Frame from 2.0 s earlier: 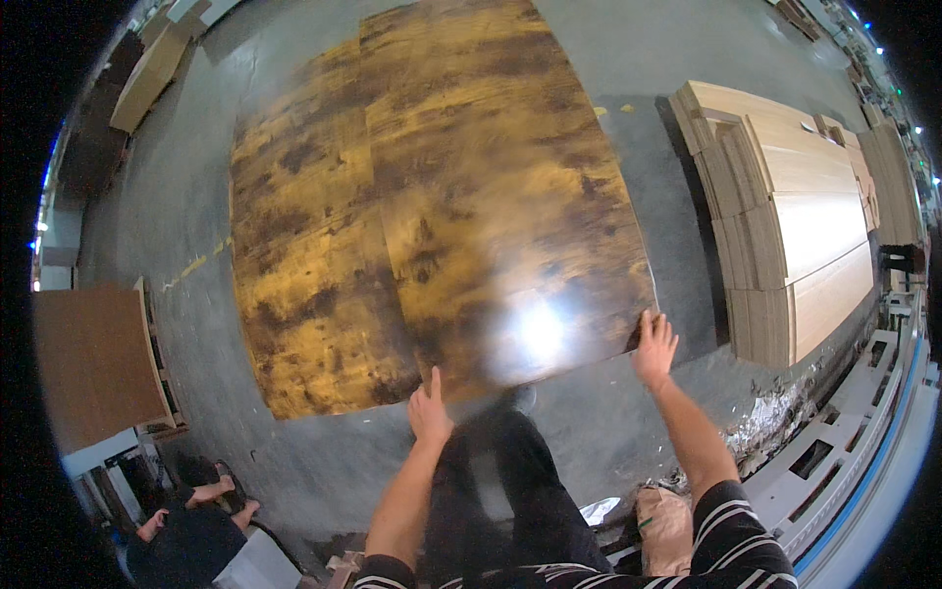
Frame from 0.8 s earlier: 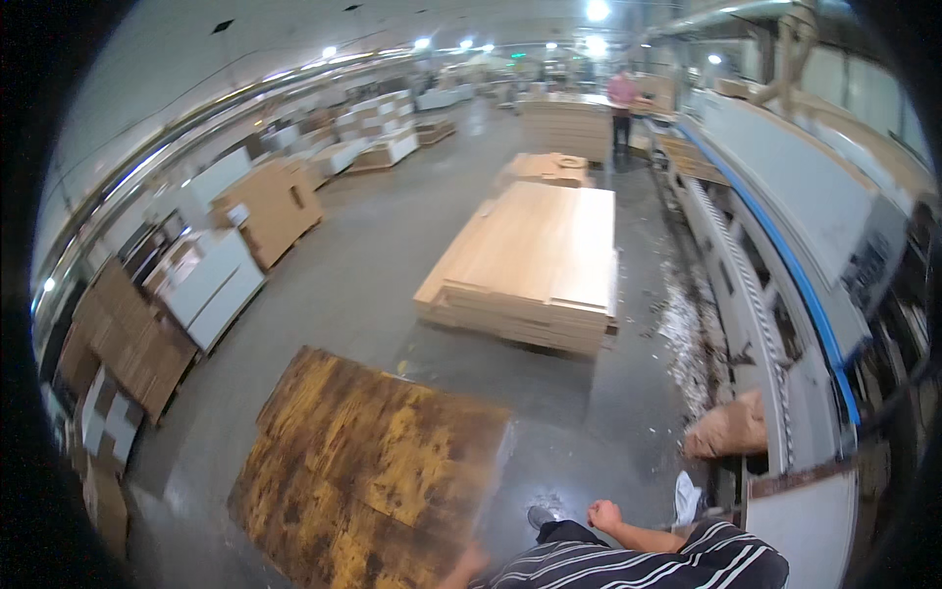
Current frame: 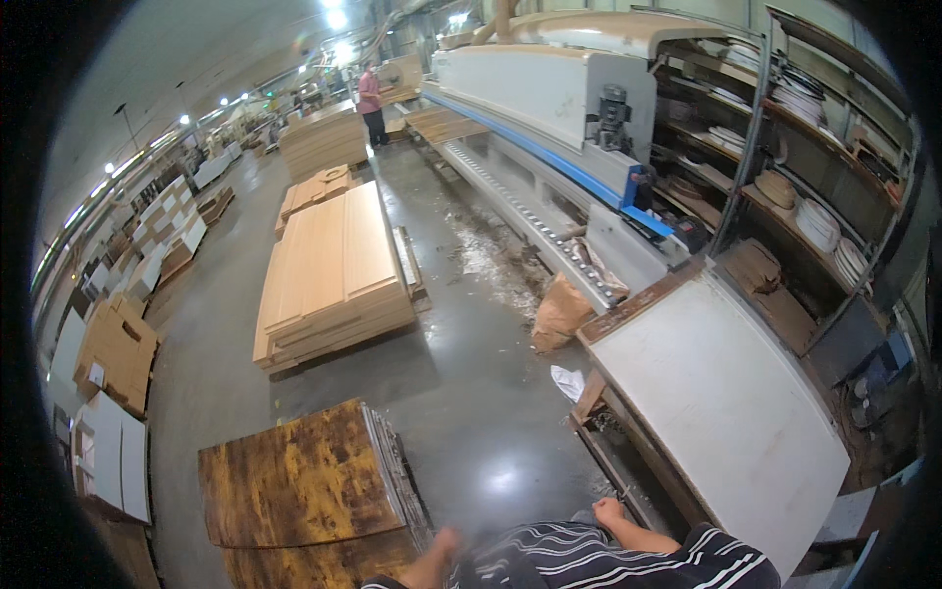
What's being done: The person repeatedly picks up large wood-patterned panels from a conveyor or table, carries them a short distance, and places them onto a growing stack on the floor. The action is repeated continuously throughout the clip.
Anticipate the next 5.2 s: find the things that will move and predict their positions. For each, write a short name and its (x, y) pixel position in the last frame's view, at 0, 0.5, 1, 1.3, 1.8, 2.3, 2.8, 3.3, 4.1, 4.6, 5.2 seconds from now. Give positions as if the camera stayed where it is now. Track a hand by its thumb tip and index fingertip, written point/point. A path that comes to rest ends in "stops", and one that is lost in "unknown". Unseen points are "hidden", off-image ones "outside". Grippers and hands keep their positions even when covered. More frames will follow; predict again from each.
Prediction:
left hand: (465, 539)/(459, 533) (535, 512)/(530, 502) (535, 501)/(532, 492) (547, 497)/(547, 490) (507, 500)/(505, 494) (500, 503)/(498, 496) (513, 498)/(510, 490) (530, 495)/(525, 489) (534, 504)/(530, 500) (535, 512)/(531, 509) (536, 514)/(533, 512)
right hand: (592, 506)/(595, 508) (635, 522)/(637, 523) (641, 532)/(641, 539) (631, 541)/(634, 546) (626, 509)/(626, 510) (640, 448)/(641, 448) (641, 437)/(650, 425) (647, 434)/(649, 424) (647, 421)/(652, 411) (639, 426)/(644, 409) (633, 396)/(631, 390)

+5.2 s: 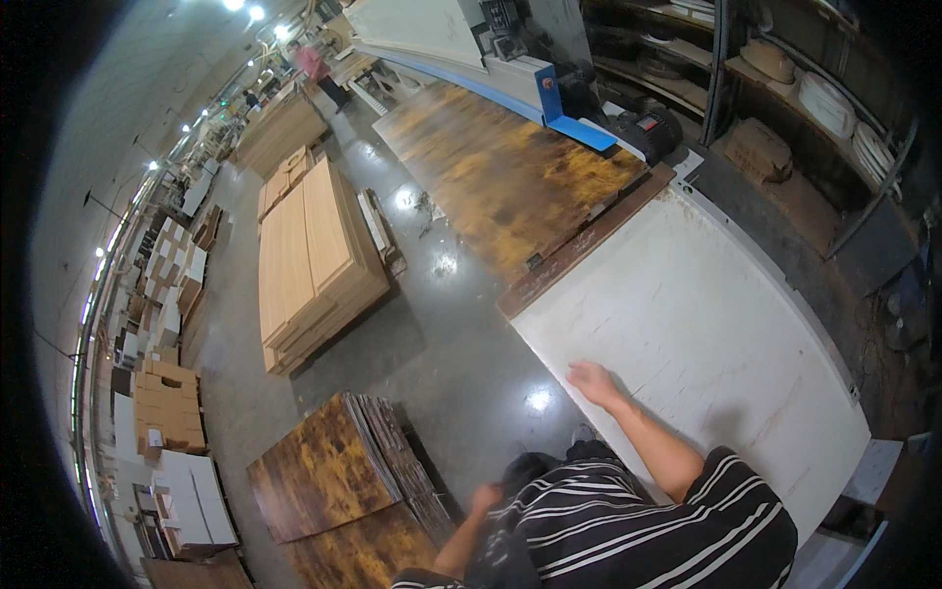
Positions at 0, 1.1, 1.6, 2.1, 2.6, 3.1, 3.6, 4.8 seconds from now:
yellow-brown wood-patterned panel: (503, 177) (559, 226) (573, 257) (608, 293) (646, 361) (648, 493) (645, 521) (462, 525)
left hand: (502, 488)/(502, 484) (502, 471)/(500, 462) (494, 497)/(489, 489) (477, 502)/(479, 495) (486, 525)/(492, 517) (532, 503)/(530, 492) (547, 486)/(562, 483) (440, 564)/(443, 554)
right hand: (568, 377)/(571, 365) (607, 357)/(606, 359) (653, 406)/(659, 405) (692, 450)/(700, 454) (684, 499)/(689, 497) outside/(627, 584) outside (748, 581)/(747, 585)

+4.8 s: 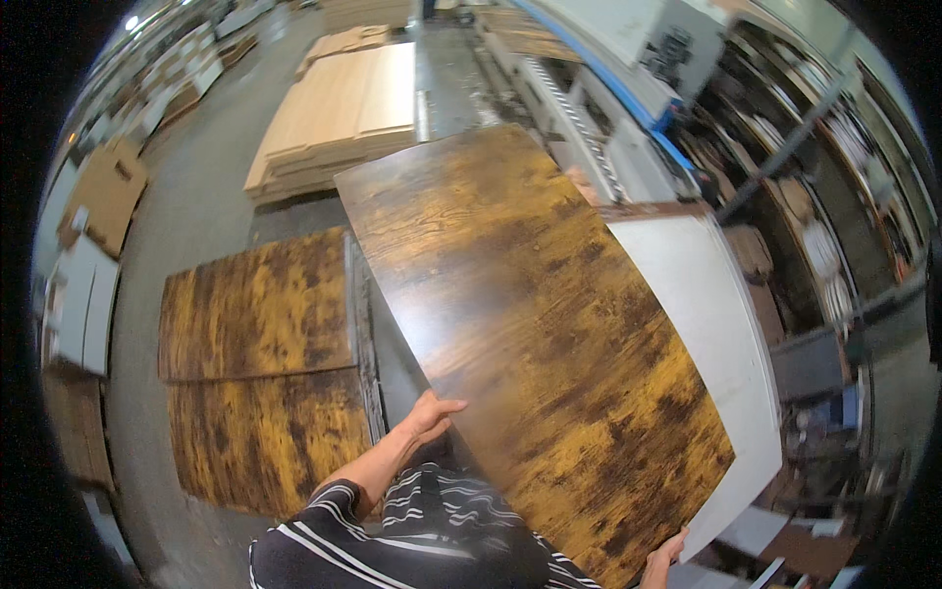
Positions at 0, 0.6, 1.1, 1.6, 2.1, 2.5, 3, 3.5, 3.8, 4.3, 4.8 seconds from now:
yellow-brown wood-patterned panel: (537, 339) (414, 323) (339, 289) (291, 299) (278, 316) (288, 316) (285, 316) (284, 319) (282, 320) (284, 320) (280, 307)
left hand: (466, 401)/(467, 393) (371, 399)/(381, 397) (336, 363)/(336, 374) (379, 378)/(378, 394) (408, 363)/(378, 373) (411, 375)/(383, 374) (398, 373)/(369, 372) (391, 376)/(363, 373) (385, 379)/(360, 374) (385, 378)/(359, 373) (431, 372)/(425, 375)
right hand: (687, 526)/(678, 539) (652, 315)/(646, 330) (493, 236)/(498, 246) (401, 262)/(404, 269) (406, 256)/(387, 242) (397, 239)/(373, 238) (386, 236)/(362, 233) (381, 235)/(355, 234) (378, 235)/(353, 235) (376, 242)/(355, 235) (445, 331)/(441, 326)

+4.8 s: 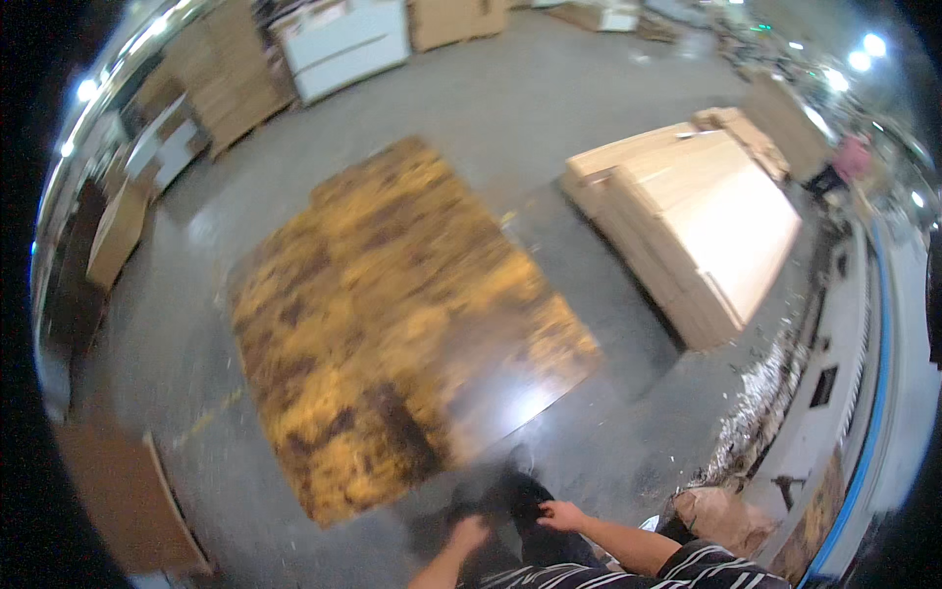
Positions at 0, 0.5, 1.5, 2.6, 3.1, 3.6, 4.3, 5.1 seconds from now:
yellow-brown wood-patterned panel: (810, 530) (810, 530) outside outside hidden hidden outside (390, 382)
left hand: (488, 528)/(483, 517) (430, 505)/(424, 499) (520, 585)/(529, 578) outside outside outside outside (321, 358)/(327, 366)
right hand: (539, 521)/(543, 506) (578, 565)/(582, 562) outside outside outside outside outside outside

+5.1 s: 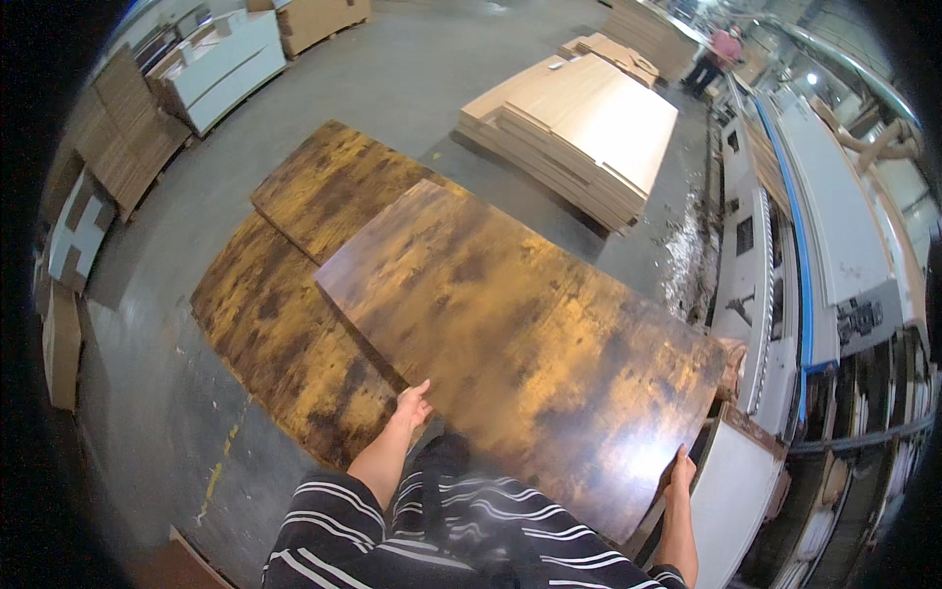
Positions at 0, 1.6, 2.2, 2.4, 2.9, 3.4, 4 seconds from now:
yellow-brown wood-patterned panel: (515, 339) (432, 243) (434, 242) (430, 237) (442, 231) (447, 240) (597, 326)
left hand: (431, 382)/(425, 385) (534, 405)/(513, 383) (520, 403)/(503, 385) (507, 396)/(488, 381) (498, 381)/(477, 370) (498, 384)/(482, 372) (535, 434)/(526, 430)
right hand: (684, 446)/(674, 459) (598, 278)/(574, 260) (588, 267)/(566, 247) (578, 265)/(555, 243) (564, 254)/(545, 233) (570, 256)/(552, 231) (579, 375)/(574, 356)

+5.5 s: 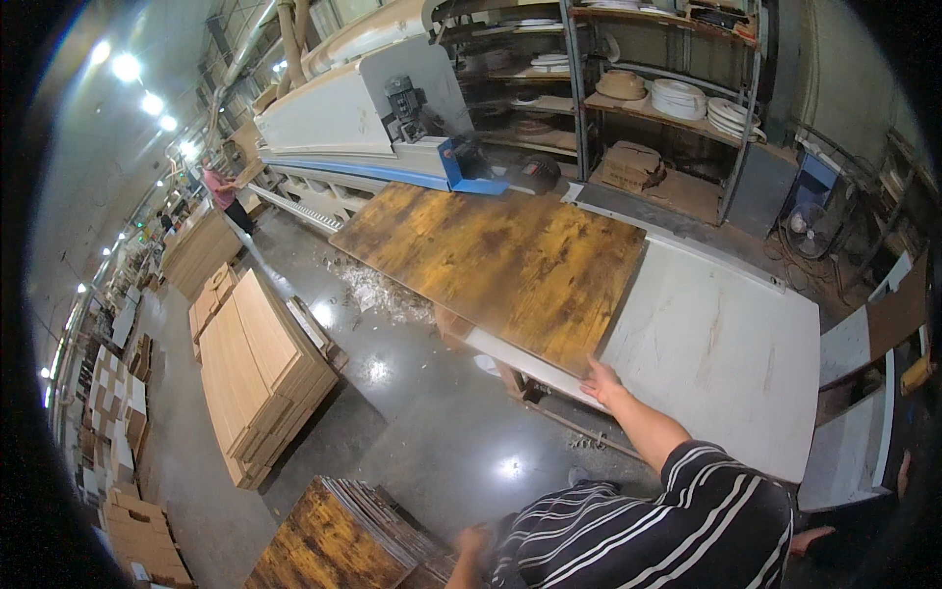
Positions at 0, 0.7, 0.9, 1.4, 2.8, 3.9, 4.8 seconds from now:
yellow-brown wood-patterned panel: (493, 268) (543, 275) (555, 279) (572, 303) (642, 449) (445, 513) (328, 552)
left hand: (489, 530)/(485, 526) (505, 504)/(500, 496) (509, 510)/(504, 503) (481, 499)/(477, 492) (577, 504)/(574, 502) outside/(461, 582) (399, 575)/(415, 577)
right hand: (588, 355)/(590, 365) (660, 382)/(662, 390) (685, 389)/(689, 399) (680, 447)/(682, 453) (784, 522)/(787, 532) (656, 384)/(670, 395) (380, 467)/(392, 466)

